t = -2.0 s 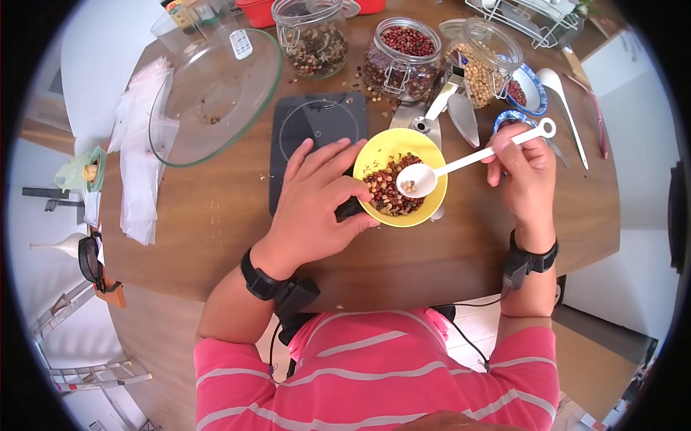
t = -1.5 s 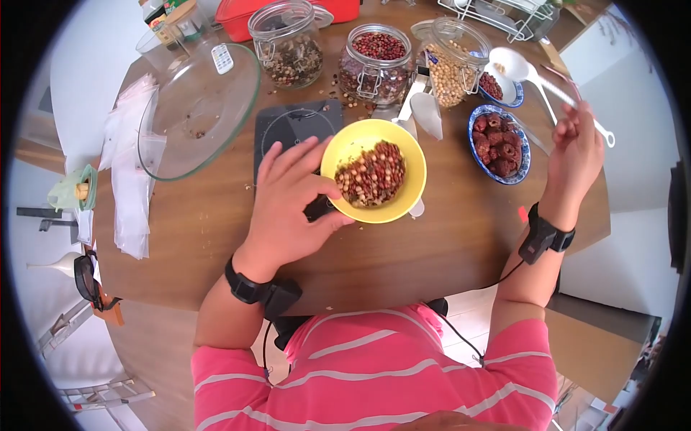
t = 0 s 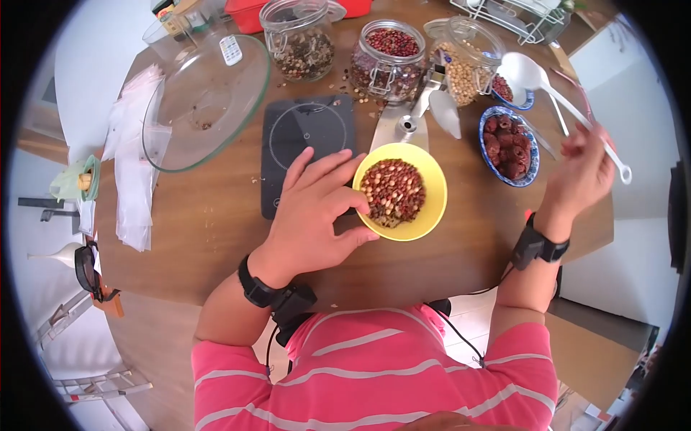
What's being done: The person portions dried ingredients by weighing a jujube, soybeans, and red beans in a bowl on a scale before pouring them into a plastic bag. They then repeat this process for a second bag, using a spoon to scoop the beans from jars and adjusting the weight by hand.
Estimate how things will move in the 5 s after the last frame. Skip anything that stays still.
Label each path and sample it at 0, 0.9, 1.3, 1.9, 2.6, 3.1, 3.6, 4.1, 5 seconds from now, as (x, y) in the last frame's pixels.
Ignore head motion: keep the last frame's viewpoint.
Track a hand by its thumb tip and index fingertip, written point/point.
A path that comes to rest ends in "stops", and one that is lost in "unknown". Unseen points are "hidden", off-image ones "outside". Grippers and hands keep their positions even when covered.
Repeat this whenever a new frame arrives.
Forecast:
yellow bowl of mixed beans: (399, 192) (405, 194) (390, 170) (390, 176) (398, 176) stops
white long measuring spoon with ring end: (565, 103) (509, 52) stops
left hand: (367, 234)/(354, 210) (371, 241)/(360, 217) (360, 212)/(350, 195) (369, 217)/(356, 199) (369, 217)/(368, 183) (317, 152)/(364, 160) (314, 152)/(374, 175) (289, 145)/(313, 173) (333, 161)/(363, 202)
right hand: (597, 128)/(589, 120) (535, 85)/(526, 89) (458, 149)/(459, 142) (413, 181)/(408, 176) (414, 174)/(422, 170) (422, 171)/(415, 163) (378, 191)/(365, 174) (413, 169)/(402, 162) (386, 184)/(377, 171)

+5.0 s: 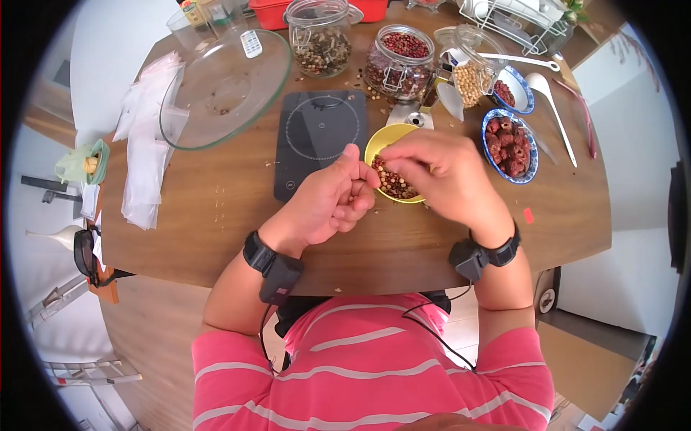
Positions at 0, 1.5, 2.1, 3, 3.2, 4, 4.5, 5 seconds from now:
right hand: (396, 165)/(389, 152) (393, 168)/(393, 154) (405, 177)/(399, 171) (434, 151)/(412, 135) (431, 148)/(412, 137) (399, 172)/(395, 166) (407, 177)/(392, 166) (394, 180)/(388, 173)

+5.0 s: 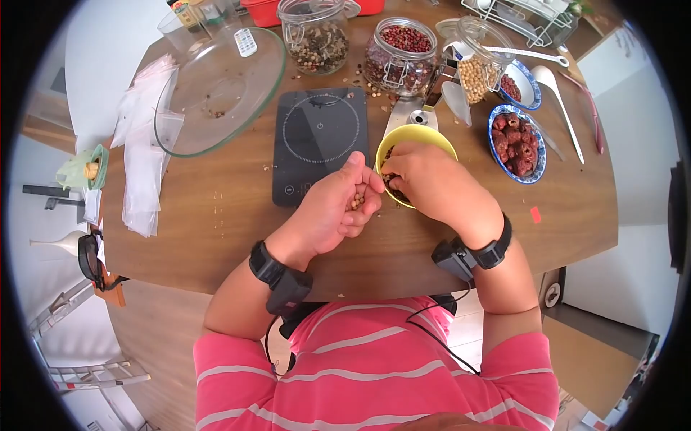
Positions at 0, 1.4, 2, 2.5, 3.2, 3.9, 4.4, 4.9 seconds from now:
left hand: (351, 150)/(379, 189) (354, 152)/(381, 191) (344, 144)/(392, 194) (359, 154)/(385, 201) unknown
right hand: (397, 183)/(391, 175) (420, 152)/(415, 147) (378, 192)/(366, 187) (417, 157)/(407, 148) (408, 165)/(404, 161) (420, 164)/(413, 157) (408, 169)/(402, 165) (410, 166)/(410, 156)

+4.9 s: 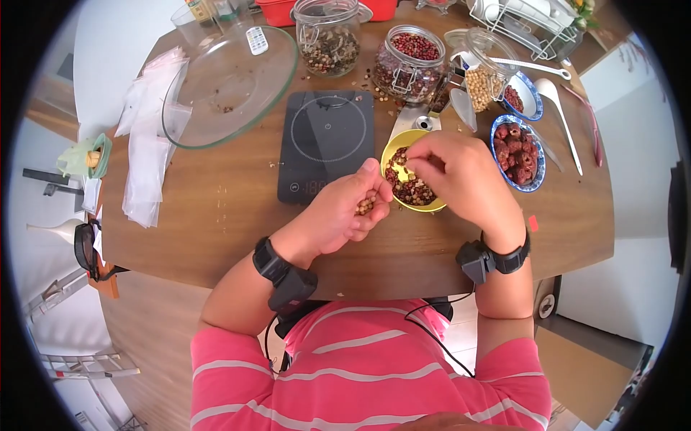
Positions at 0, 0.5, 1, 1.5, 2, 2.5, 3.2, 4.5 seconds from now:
right hand: (415, 169)/(415, 159) (422, 178)/(414, 172) (417, 176)/(408, 169) (410, 173)/(405, 167) (403, 186)/(400, 181) (404, 181)/(405, 180) (430, 163)/(429, 159) (432, 155)/(427, 151)

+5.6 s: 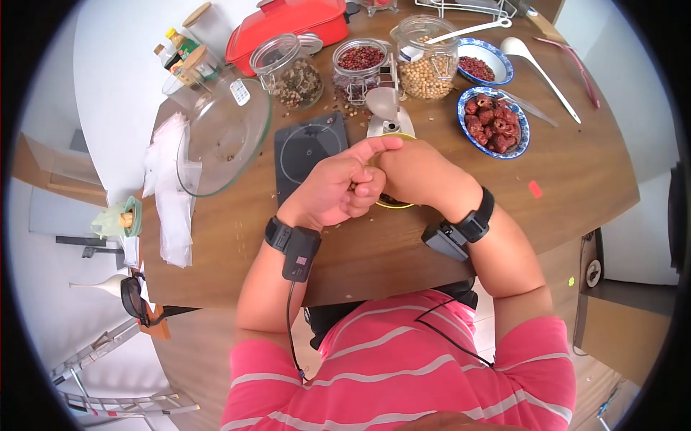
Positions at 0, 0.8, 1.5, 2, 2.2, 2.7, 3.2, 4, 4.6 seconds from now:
yellow bowl of mixed beans: (399, 170) (399, 170) (399, 170) (399, 170) (399, 170) (399, 170) (387, 174) stops
left hand: (367, 173)/(394, 151) (306, 154)/(311, 192) outside/(428, 9) outside/(431, 10) outside (372, 205)/(364, 182) (377, 210)/(356, 186) (375, 209)/(356, 185) (374, 209)/(353, 172)
right hand: (385, 177)/(390, 175) (384, 145)/(394, 141) (385, 146)/(396, 146) (394, 134)/(405, 134) (413, 124)/(422, 124) (413, 144)/(422, 144) (382, 165)/(381, 163) (383, 160)/(380, 157) (376, 174)/(373, 169)

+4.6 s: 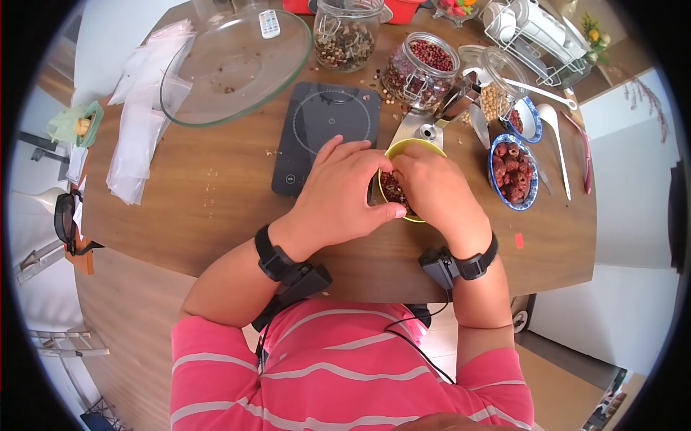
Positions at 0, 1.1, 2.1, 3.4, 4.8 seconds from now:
left hand: (393, 213)/(387, 166) (349, 132)/(367, 151) (377, 191)/(371, 180) (374, 152)/(384, 186) (388, 203)/(381, 191)
right hand: (403, 175)/(400, 168) (415, 170)/(413, 160) (392, 176)/(392, 171) (403, 185)/(397, 174) (407, 203)/(394, 197)

